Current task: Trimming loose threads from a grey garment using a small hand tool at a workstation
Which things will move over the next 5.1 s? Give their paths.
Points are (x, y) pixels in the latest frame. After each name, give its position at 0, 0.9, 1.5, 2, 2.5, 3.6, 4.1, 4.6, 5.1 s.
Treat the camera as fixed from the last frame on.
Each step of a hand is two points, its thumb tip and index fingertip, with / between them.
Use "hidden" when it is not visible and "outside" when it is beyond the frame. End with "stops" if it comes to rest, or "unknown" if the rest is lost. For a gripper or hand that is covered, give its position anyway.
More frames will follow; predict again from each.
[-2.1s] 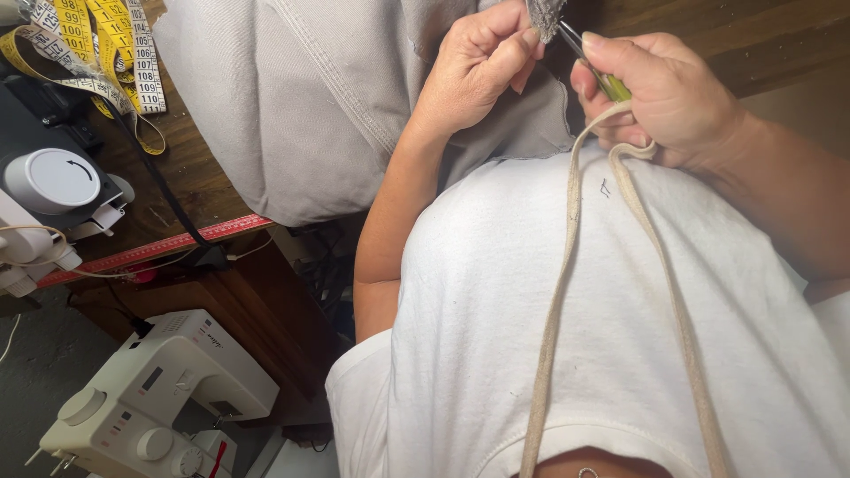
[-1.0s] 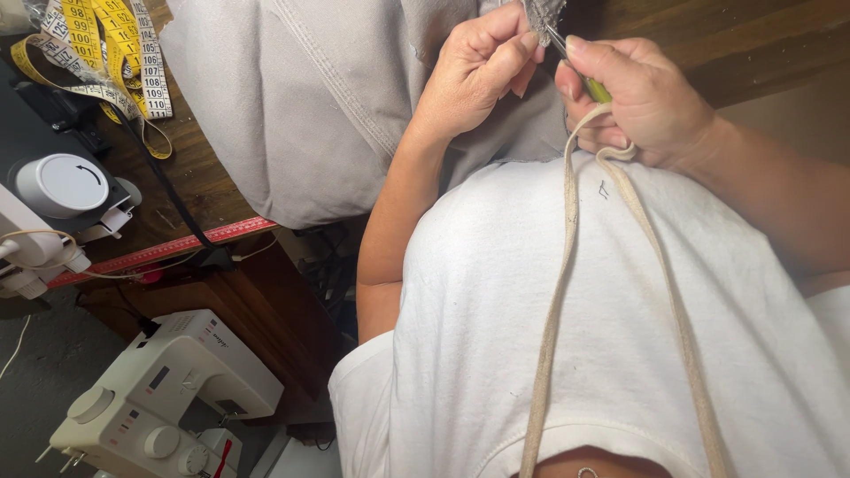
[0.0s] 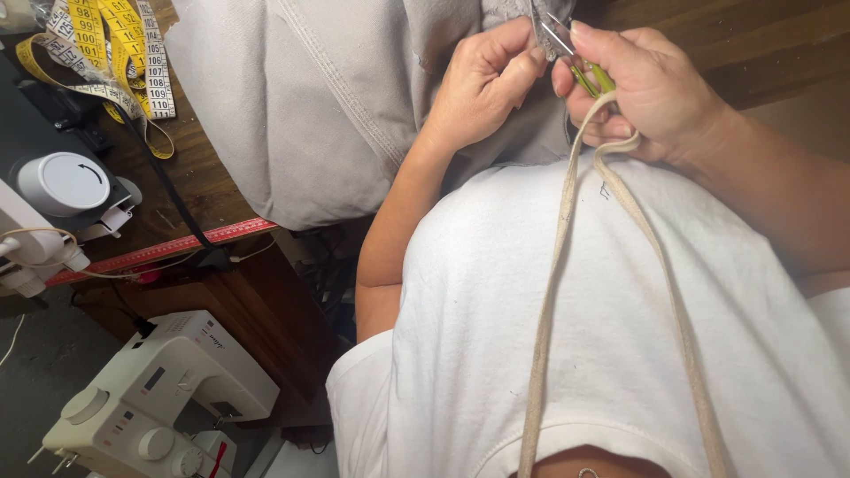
grey garment: (369, 92) (372, 87) (368, 84) (364, 93) (359, 90) (351, 94) stops
green-handled thread snips: (582, 64) (576, 52) (560, 42) hidden hidden (571, 60) (543, 21) (564, 52) (553, 45)
left hand: (539, 52)/(519, 81) (533, 58)/(520, 80) (523, 14)/(510, 18) (508, 16)/(488, 40) (509, 14)/(504, 50) (504, 20)/(497, 42) (505, 23)/(507, 34) stops
right hand: (571, 25)/(564, 90) (568, 8)/(555, 78) outside/(541, 62) unknown

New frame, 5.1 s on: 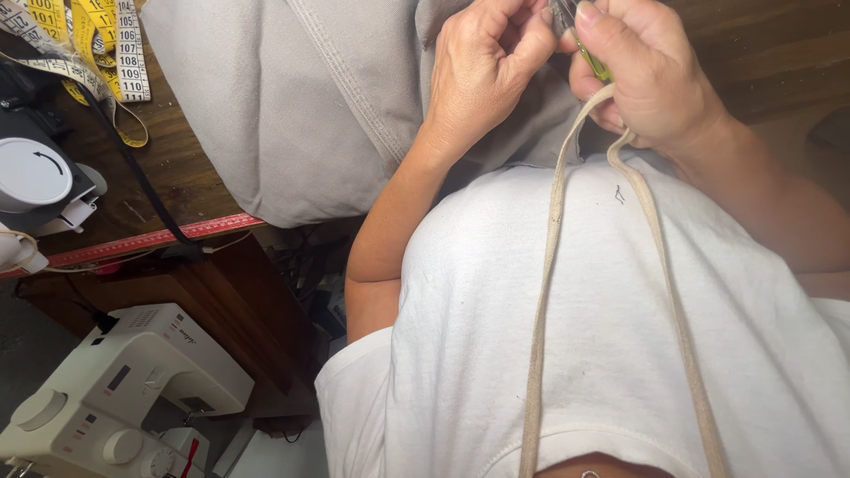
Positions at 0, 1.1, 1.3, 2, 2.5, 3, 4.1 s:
grey garment: (357, 86) (350, 82) (352, 82) (333, 82) (351, 81) (347, 75) (348, 83)
green-handled thread snips: (586, 49) (579, 47) (580, 41) (600, 44) (608, 46) (575, 46) (560, 28)
left hand: (541, 20)/(539, 31) (546, 29)/(542, 17) (533, 23)/outside (499, 48)/outside (537, 1)/(504, 1) outside/(504, 26) (516, 1)/(490, 34)
right hand: (584, 9)/(568, 51) (573, 7)/(570, 46) outside/(564, 39) outside/(563, 0) outside/(568, 11) (565, 11)/(546, 60) (542, 26)/(556, 41)

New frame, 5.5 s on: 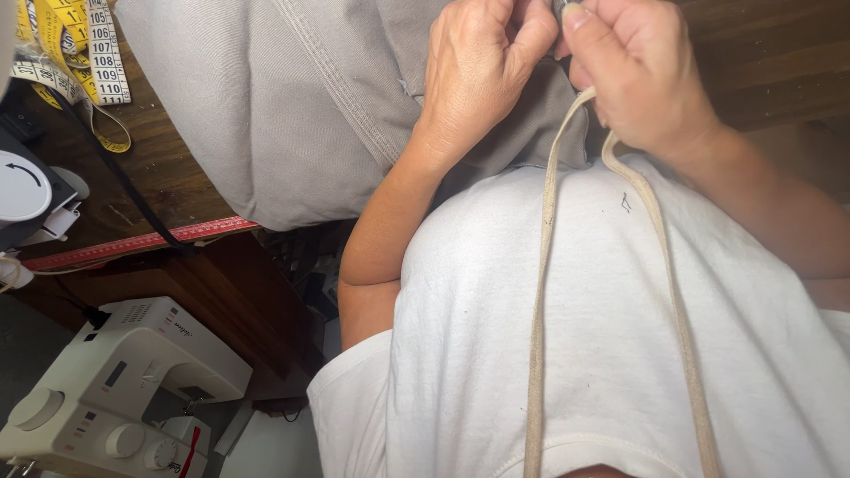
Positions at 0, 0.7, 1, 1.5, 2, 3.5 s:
green-handled thread snips: (571, 11) (601, 55) (598, 63) (600, 61) (573, 24) (600, 52)
left hand: (538, 7)/(510, 35) (537, 8)/(508, 35) (539, 7)/(508, 42) (538, 18)/(511, 47) (538, 21)/(517, 55) (542, 22)/(530, 42)
right hand: (572, 10)/(569, 60) (593, 20)/(577, 66) (592, 27)/(575, 73) (595, 24)/(574, 69) (577, 24)/(569, 67) (594, 13)/(581, 64)

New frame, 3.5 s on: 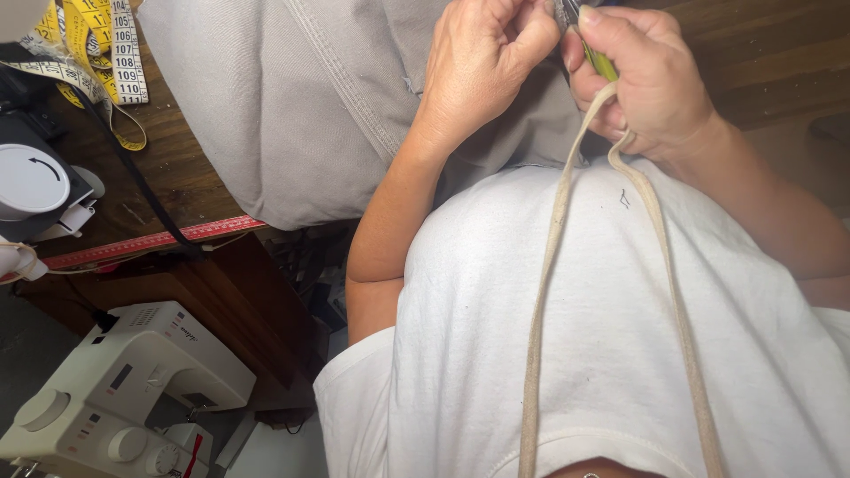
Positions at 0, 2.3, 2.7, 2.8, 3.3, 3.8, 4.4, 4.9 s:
grey garment: (353, 89) (377, 65) (385, 65) (384, 66) (374, 72) stops
green-handled thread snips: (592, 50) hidden hidden (596, 42) (580, 13) (592, 35) (601, 40) (576, 15)
left hand: (536, 23)/(525, 42) (562, 3)/(551, 3) outside/(557, 13) outside/(558, 8) (562, 8)/(554, 17) (561, 12)/(552, 17) (569, 3)/(555, 16) (563, 9)/(552, 17)

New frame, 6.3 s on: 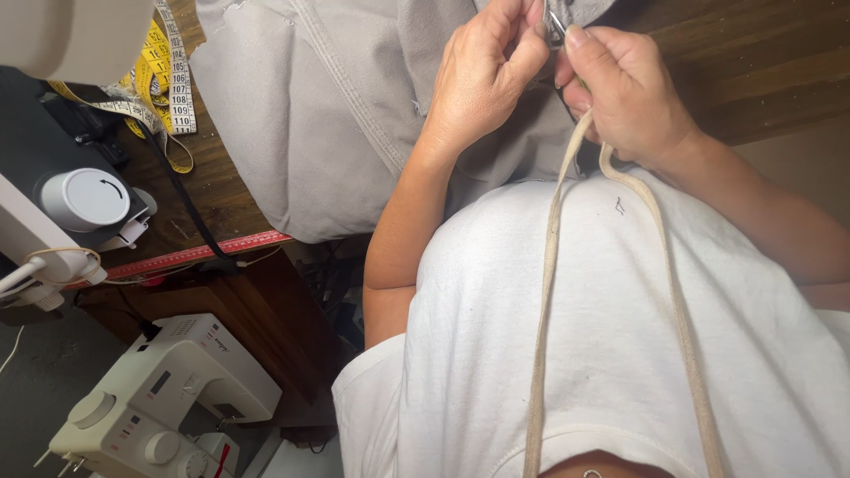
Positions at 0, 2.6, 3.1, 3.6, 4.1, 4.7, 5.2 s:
green-handled thread snips: (566, 48) hidden (579, 59) (567, 35) (561, 23) (571, 39) (556, 19)

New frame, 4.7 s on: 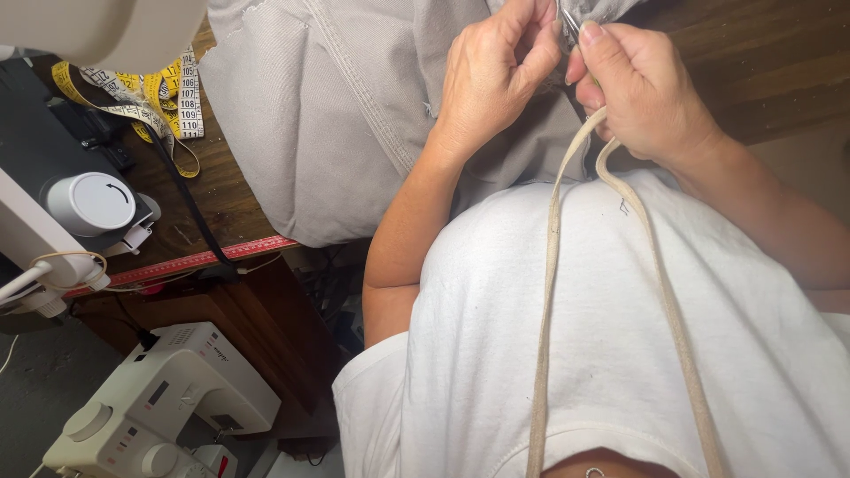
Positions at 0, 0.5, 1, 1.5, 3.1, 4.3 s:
green-handled thread snips: (579, 42) (563, 24) (589, 55) (587, 53) (601, 52) outside
left hand: (554, 30)/(546, 38) (555, 29)/(543, 35) (554, 31)/(546, 35) (558, 34)/(545, 33) (561, 47)/(551, 50) outside
right hand: (585, 26)/(575, 80) (568, 33)/(581, 53) (589, 9)/(571, 67) (590, 6)/(573, 65) outside/(573, 69) outside/(645, 9)

